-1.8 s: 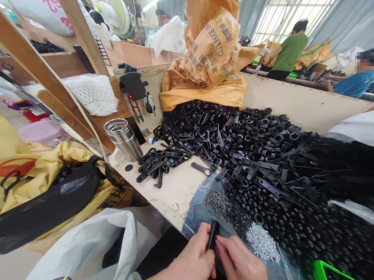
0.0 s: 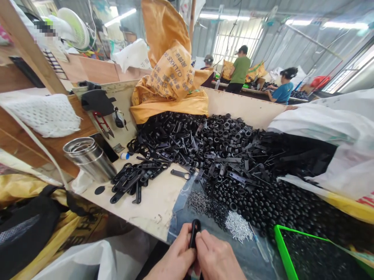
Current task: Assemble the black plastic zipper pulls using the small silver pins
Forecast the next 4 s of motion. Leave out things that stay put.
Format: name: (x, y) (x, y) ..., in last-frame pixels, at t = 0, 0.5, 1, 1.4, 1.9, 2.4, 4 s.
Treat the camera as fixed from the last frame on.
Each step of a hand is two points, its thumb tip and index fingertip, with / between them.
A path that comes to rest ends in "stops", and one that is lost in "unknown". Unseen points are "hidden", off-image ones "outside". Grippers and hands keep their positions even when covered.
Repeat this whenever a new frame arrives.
black plastic pull with ring end (first): (194, 237) (194, 237) (194, 236) (193, 237) (192, 237) (193, 235) (194, 209)
left hand: (200, 253)/(200, 237) (196, 255)/(201, 237) (198, 253)/(200, 237) (195, 254)/(199, 236) (195, 255)/(200, 237) (195, 252)/(199, 236) (205, 204)/(201, 200)
right hand: (203, 249)/(195, 247) (205, 234)/(201, 243) (210, 245)/(198, 246) (204, 239)/(196, 243) (200, 237)/(197, 240) (202, 233)/(199, 239) (228, 166)/(230, 163)

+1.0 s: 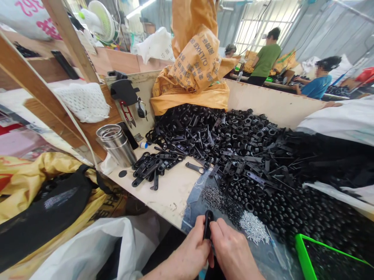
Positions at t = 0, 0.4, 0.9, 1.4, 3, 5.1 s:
black plastic pull with ring end (first): (207, 228) (207, 229) (206, 229) (207, 227) (210, 203) (224, 221)
left hand: (212, 245)/(214, 230) (210, 245)/(214, 229) (209, 245)/(214, 230) (209, 243)/(213, 229) (222, 199)/(216, 195) (231, 217)/(231, 217)
right hand: (224, 239)/(211, 238) (218, 233)/(210, 235) (215, 230)/(211, 232) (217, 227)/(212, 232) (247, 164)/(248, 162) unknown

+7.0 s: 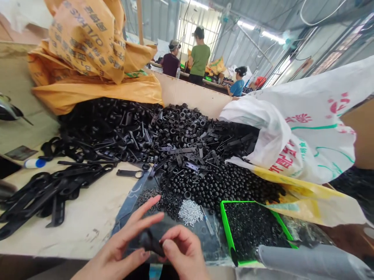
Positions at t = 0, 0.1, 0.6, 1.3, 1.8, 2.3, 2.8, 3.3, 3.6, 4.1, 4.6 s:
black plastic pull with ring end (first): (153, 244) (158, 237) hidden hidden (164, 241) (165, 239) (162, 240) (163, 236) (163, 239) (160, 235) (160, 236)
left hand: (148, 245)/(157, 221) (144, 239)/(151, 212) (214, 212)/(211, 214) (212, 212)/(211, 216) (172, 239)/(177, 229) (175, 240)/(181, 238) (173, 242)/(181, 232) (171, 243)/(179, 241) stops
right hand: (165, 241)/(159, 244) (169, 239)/(168, 241) (193, 240)/(186, 233) (200, 225)/(196, 222) (197, 228)/(193, 229) (195, 227)/(192, 231) (197, 227)/(192, 228) (196, 224)/(194, 231) (195, 223)/(193, 230) (195, 229)/(194, 233) (183, 237)/(183, 241)

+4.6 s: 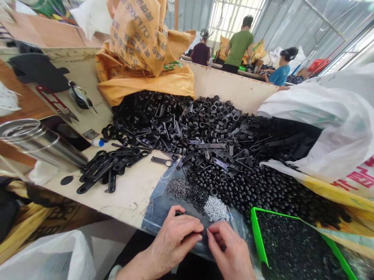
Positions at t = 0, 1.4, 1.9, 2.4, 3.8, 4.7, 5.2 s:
small bunch of black plastic pulls: (110, 166) (110, 166) (110, 166) (110, 166) (110, 166) (110, 166) (122, 165)
left hand: (199, 234)/(205, 233) (202, 234)/(203, 236) (180, 192)/(185, 190) (199, 232)/(201, 236) (199, 231)/(201, 239) unknown

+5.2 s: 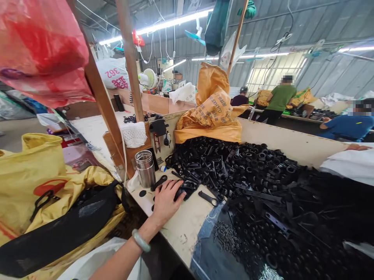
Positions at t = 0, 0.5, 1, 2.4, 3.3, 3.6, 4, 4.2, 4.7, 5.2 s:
black plastic pull with ring end (second): hidden hidden (177, 192) (204, 234) (204, 234) (204, 234) (204, 234) (204, 234) (205, 236) (221, 273)
small bunch of black plastic pulls: (178, 191) (185, 201) (188, 203) (184, 199) stops
left hand: (183, 192)/(184, 182) (181, 196)/(182, 184) (182, 184)/(183, 190) (235, 253)/(233, 264) (237, 262)/(231, 276) (236, 261)/(232, 276) (234, 266)/(230, 279) (234, 265)/(229, 279) (206, 251)/(216, 243) (227, 248)/(227, 258)

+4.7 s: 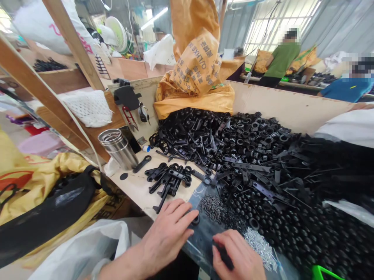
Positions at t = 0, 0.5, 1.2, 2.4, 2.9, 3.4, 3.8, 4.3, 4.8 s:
black plastic pull with ring end (second): (188, 215) (201, 253) (209, 268) (206, 264) (207, 261) (208, 260) (208, 256) (207, 255) (206, 258)
left hand: (189, 228)/(200, 219) (209, 228)/(210, 234) (213, 243)/(212, 246) (216, 257)/(208, 254) (218, 253)/(208, 252) (217, 255)/(210, 252) (214, 258)/(211, 251) (210, 269)/(211, 252) (212, 271)/(209, 249)
right hand: (219, 245)/(215, 243) (226, 255)/(222, 250) (222, 263)/(218, 257) unknown

